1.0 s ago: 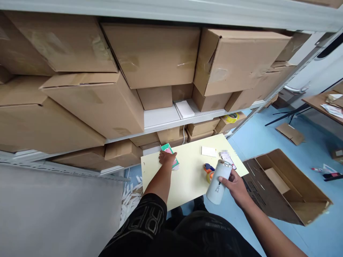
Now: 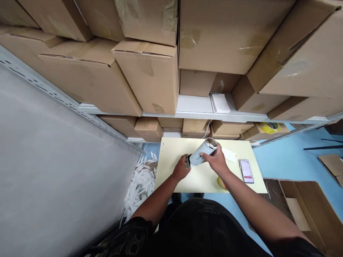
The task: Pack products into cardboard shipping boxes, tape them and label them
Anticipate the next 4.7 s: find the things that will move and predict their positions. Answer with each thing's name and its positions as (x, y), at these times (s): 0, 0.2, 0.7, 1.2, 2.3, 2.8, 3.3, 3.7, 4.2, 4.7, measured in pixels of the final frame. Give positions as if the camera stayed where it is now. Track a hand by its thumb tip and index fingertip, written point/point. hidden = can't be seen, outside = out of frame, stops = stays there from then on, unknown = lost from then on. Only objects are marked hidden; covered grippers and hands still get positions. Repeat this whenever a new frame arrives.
white cylindrical tumbler: (203, 152) (202, 151) (200, 159) (197, 160) hidden hidden hidden hidden hidden hidden
small green and white product box: (189, 161) (190, 161) (190, 161) (193, 162) (198, 164) stops
left hand: (190, 169)/(189, 155) (190, 169)/(188, 155) (190, 168)/(189, 154) (192, 168)/(191, 155) (197, 174)/(196, 161) (193, 171)/(193, 161) (193, 172)/(195, 164) (193, 170)/(195, 165) (193, 172)/(195, 167) (193, 173)/(193, 164)
right hand: (201, 153)/(208, 143) (200, 153)/(209, 142) (198, 165)/(202, 151) (197, 166)/(197, 156) (201, 161)/(205, 153) (204, 167)/(204, 155) (202, 173)/(200, 160) (202, 171)/(199, 162) (202, 169)/(199, 164) (202, 167)/(202, 160)

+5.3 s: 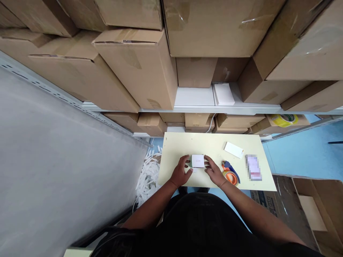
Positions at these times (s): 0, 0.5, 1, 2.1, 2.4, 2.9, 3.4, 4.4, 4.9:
small green and white product box: (197, 162) (182, 148) (174, 138) stops
left hand: (191, 170)/(190, 157) (182, 157)/(177, 146) (172, 146)/(168, 136) outside/(178, 247) outside outside unknown
right hand: (205, 169)/(203, 156) (186, 159)/(185, 145) (178, 148)/(179, 137) (202, 205)/(197, 198) outside/(174, 247) outside unknown

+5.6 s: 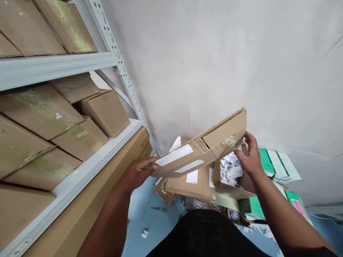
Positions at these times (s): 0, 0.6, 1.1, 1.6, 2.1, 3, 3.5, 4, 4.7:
brown shipping box with white labels: (201, 148) (320, 186) outside outside outside hidden hidden hidden hidden
left hand: (157, 167)/(161, 161) (212, 169)/(212, 156) outside/(341, 204) outside outside unknown
right hand: (235, 149)/(244, 133) outside unknown

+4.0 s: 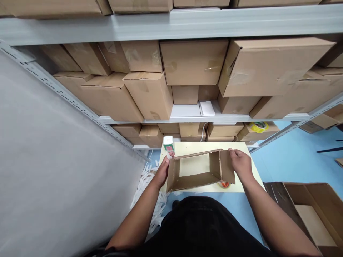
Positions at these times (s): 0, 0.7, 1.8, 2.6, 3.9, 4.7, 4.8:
brown shipping box with white labels: (199, 170) (199, 158) (199, 154) (199, 161) (197, 159) stops
left hand: (168, 158)/(174, 153) (179, 145)/(176, 144) (181, 152)/(179, 145) (182, 165)/(178, 148) (180, 160)/(174, 143) (178, 150)/(180, 147) (180, 152)/(181, 153)
right hand: (229, 148)/(229, 157) (219, 146)/(219, 142) (217, 145)/(217, 143) (212, 155)/(214, 143) (218, 157)/(219, 149) (216, 163)/(219, 156) (216, 163)/(219, 155)

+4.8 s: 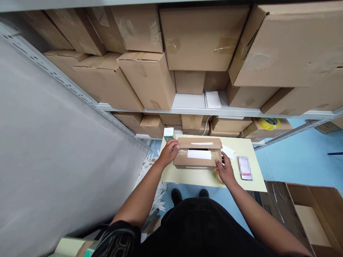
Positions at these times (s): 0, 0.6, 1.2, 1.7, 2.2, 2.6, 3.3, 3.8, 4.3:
brown shipping box with white labels: (198, 153) (193, 158) (193, 158) (193, 158) (194, 158) (194, 159) (194, 159) (191, 164) hidden
blue and orange tape dispenser: (219, 176) (219, 176) (219, 176) (219, 176) (222, 168) (223, 170) (232, 163) (163, 164) (150, 167)
left hand: (179, 146)/(180, 146) (176, 152)/(175, 148) (188, 160)/(189, 153) (187, 160)/(189, 153) (187, 160)/(189, 153) (187, 161)/(189, 154) (187, 162)/(191, 160) (182, 157)/(187, 157) unknown
right hand: (217, 160)/(221, 152) (212, 164)/(213, 152) (212, 165)/(215, 154) (227, 162)/(228, 160) (221, 168)/(223, 167) (222, 172)/(222, 169) (235, 166)/(232, 159) (201, 158)/(194, 143) (197, 159)/(190, 145)

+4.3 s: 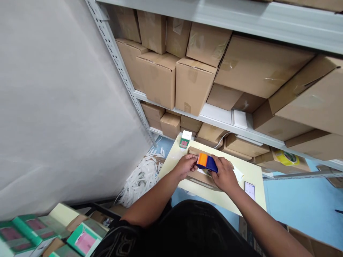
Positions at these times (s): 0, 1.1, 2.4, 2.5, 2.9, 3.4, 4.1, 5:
brown shipping box with white labels: hidden (205, 171) (210, 175) (209, 176) (210, 173) (209, 171) (211, 172) (211, 169)
blue and orange tape dispenser: (207, 163) (212, 164) (203, 162) (202, 163) (203, 165) (226, 167) (229, 169) (238, 171)
right hand: (213, 170)/(211, 154) (217, 170)/(215, 155) (209, 169)/(206, 154) (210, 169)/(206, 154) (211, 171)/(205, 157) (232, 173)/(229, 158) (236, 174)/(231, 158) (243, 177)/(239, 162)

